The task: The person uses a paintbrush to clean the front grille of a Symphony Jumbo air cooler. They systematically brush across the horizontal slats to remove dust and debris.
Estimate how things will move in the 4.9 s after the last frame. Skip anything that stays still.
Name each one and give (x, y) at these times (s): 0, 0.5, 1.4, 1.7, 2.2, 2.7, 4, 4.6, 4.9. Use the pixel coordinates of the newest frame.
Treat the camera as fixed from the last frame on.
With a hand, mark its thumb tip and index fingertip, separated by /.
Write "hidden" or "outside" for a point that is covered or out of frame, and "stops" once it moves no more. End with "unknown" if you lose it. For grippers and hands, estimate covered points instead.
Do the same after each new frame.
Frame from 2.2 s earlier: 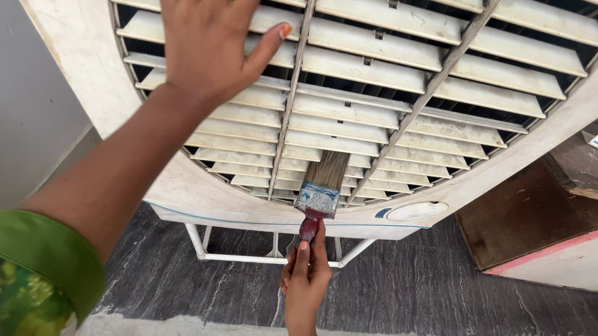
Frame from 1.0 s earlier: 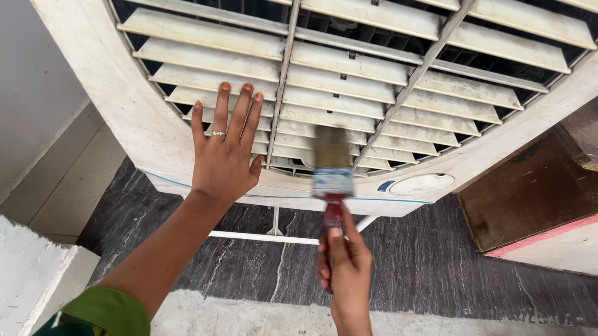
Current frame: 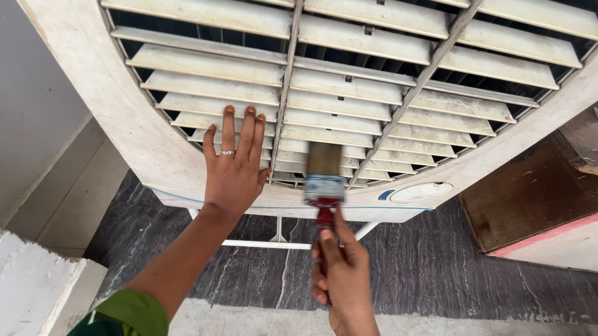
paintbrush with dark red handle: (324, 195) (368, 195) (361, 199) (342, 198) (422, 221) (438, 208) (438, 196) (374, 191) (470, 245)
left hand: (268, 164)/(258, 113) (266, 163)/(258, 113) (273, 164)/(259, 114) (270, 164)/(256, 115) (276, 159)/(254, 110) (270, 161)/(240, 115) stops
right hand: (327, 228)/(334, 205) (347, 241)/(357, 210) (337, 240)/(350, 216) (332, 238)/(342, 217) (415, 268)/(422, 245) (423, 235)/(426, 218) (422, 223)/(422, 205) (388, 246)/(389, 225) (459, 284)/(474, 258)

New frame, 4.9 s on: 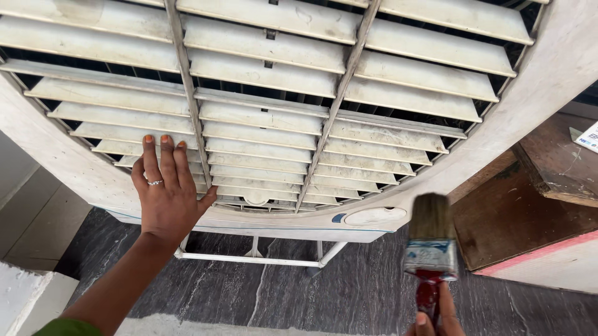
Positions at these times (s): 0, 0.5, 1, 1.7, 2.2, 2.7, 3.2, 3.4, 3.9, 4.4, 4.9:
paintbrush with dark red handle: (431, 262) (396, 224) (335, 206) (404, 197) (375, 206) (350, 215) (352, 213) (351, 210) (351, 200) (336, 204) (370, 212)
left hand: (216, 185)/(177, 143) (218, 184)/(178, 143) (216, 185)/(179, 144) (219, 183)/(185, 141) (216, 186)/(185, 144) (215, 185)/(186, 140) (214, 188)/(187, 143) (216, 187)/(186, 143) (215, 185)/(188, 139) (201, 193)/(191, 141) (197, 187)/(192, 142)
right hand: (418, 304)/(435, 275) (395, 290)/(405, 252) (375, 257)/(363, 206) (416, 260)/(413, 209) (375, 274)/(385, 216) (369, 265)/(371, 225) (366, 269)/(367, 228) (368, 280)/(366, 226) (363, 270)/(363, 217) (362, 260)/(365, 214) (396, 281)/(390, 232)

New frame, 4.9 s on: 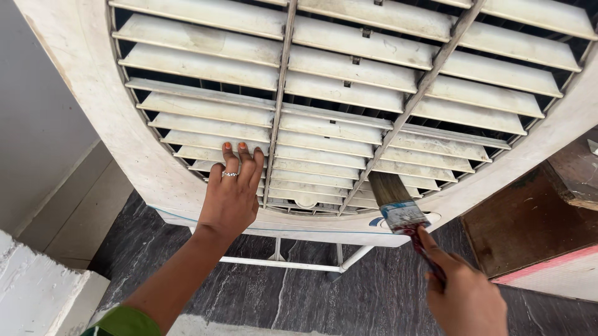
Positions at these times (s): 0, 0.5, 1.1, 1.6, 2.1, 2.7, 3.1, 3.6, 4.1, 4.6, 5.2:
paintbrush with dark red handle: (406, 219) (387, 198) (458, 196) (391, 198) (399, 203) (385, 203) (386, 209) (391, 192) (446, 191) (427, 170) (428, 171)
left hand: (251, 189)/(253, 148) (251, 192)/(252, 152) (252, 193)/(251, 152) (260, 197)/(253, 152) (311, 186)/(346, 130) (329, 169)/(328, 102) (342, 151)/(324, 97) (344, 156)/(330, 97) (345, 162)/(329, 98) (343, 162)/(329, 95) (344, 173)/(329, 97)
right hand: (431, 283)/(425, 238) (420, 265)/(411, 218) (453, 256)/(452, 209) (427, 262)/(423, 214) (426, 257)/(427, 217) (421, 267)/(418, 215) (415, 275)/(417, 230) (431, 257)/(427, 212) (441, 238)/(445, 189) (419, 218)/(437, 178) (419, 217)/(435, 177)

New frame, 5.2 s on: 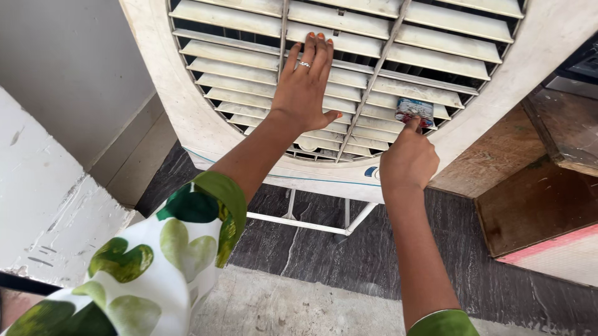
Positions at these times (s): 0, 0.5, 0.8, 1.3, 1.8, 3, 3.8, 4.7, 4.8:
paintbrush with dark red handle: (415, 114) (410, 115) (424, 117) (387, 118) (395, 121) (460, 115) (465, 132) (387, 177) (416, 189)
left hand: (340, 113)/(327, 43) (332, 112)/(321, 39) (331, 111)/(321, 38) (330, 112)/(323, 38) (329, 114)/(326, 38) (332, 113)/(327, 42) (333, 104)/(328, 43) (321, 112)/(333, 44) (311, 118)/(333, 53)
right hand: (405, 155)/(421, 120) (395, 165)/(411, 126) (408, 167)/(414, 125) (401, 174)/(402, 131) (411, 173)/(411, 134) (457, 164)/(453, 126) (451, 182)/(456, 145) (377, 215)/(402, 183) (380, 222)/(409, 203)

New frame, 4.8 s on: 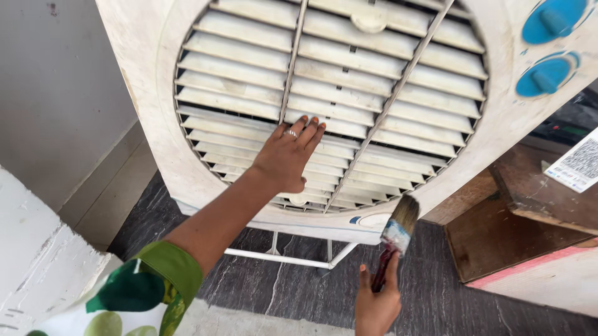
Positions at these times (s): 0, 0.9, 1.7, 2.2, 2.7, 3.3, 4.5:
paintbrush with dark red handle: (395, 240) (318, 235) (294, 223) (332, 236) (276, 236) (297, 223) (262, 219)
left hand: (300, 179)/(321, 124) (306, 191)/(322, 135) (313, 73)/(316, 8) unknown
right hand: (364, 271)/(389, 252) (301, 269)/(318, 247) (303, 268)/(320, 240) (303, 266)/(322, 245) (302, 275)/(322, 256) (285, 263)/(305, 238) (240, 260)/(262, 235)

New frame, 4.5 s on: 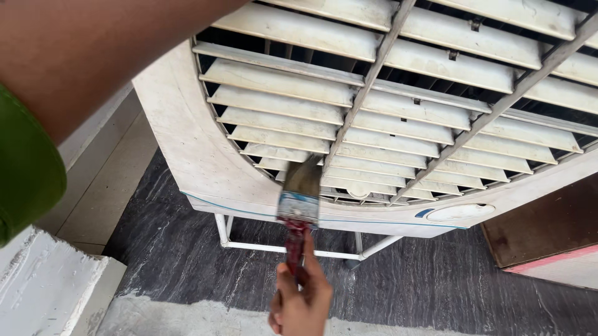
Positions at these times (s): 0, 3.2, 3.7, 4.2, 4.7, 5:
paintbrush with dark red handle: (298, 214) (319, 192) (244, 177) (284, 170) (301, 171) (311, 174)
right hand: (275, 271)/(298, 235) (303, 239)/(310, 213) (262, 237)/(273, 205) (278, 227)/(287, 201) (281, 219)/(296, 195) (295, 215)/(307, 194)

